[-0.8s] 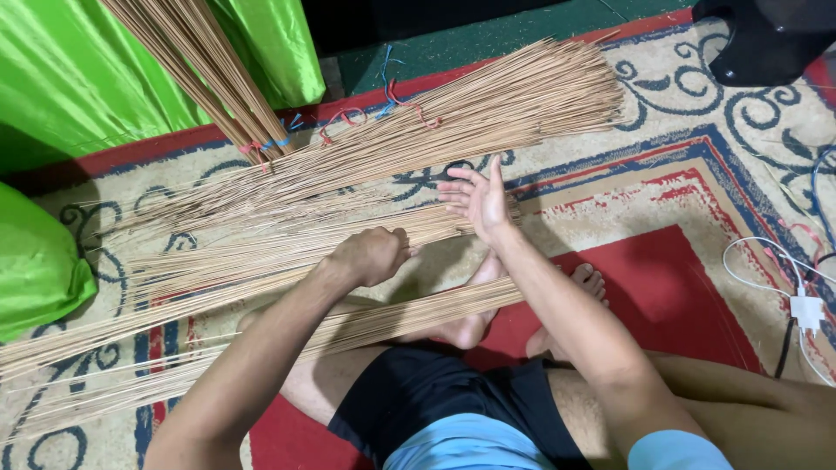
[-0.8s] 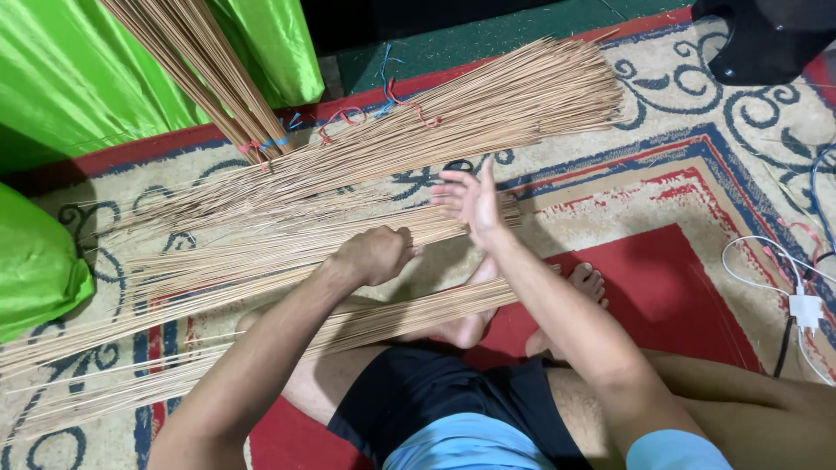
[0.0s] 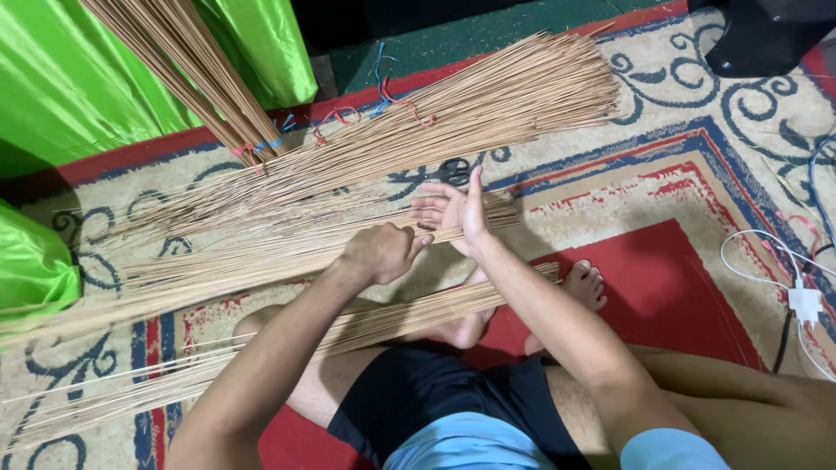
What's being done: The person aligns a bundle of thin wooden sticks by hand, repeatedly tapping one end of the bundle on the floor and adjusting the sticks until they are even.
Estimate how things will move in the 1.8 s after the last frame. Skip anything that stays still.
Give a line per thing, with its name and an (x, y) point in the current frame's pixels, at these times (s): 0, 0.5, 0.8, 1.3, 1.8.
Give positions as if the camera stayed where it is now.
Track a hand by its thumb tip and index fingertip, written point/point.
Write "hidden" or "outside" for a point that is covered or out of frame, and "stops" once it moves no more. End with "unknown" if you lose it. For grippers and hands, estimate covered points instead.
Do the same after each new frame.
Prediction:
left hand: (428, 239)/(406, 248) (412, 238)/(387, 248) (403, 230)/(378, 241) (404, 237)/(379, 240) (425, 245)/(404, 243)
right hand: (483, 167)/(421, 186) (443, 184)/(437, 183) (435, 225)/(429, 213) (436, 226)/(431, 219) (461, 165)/(421, 190)

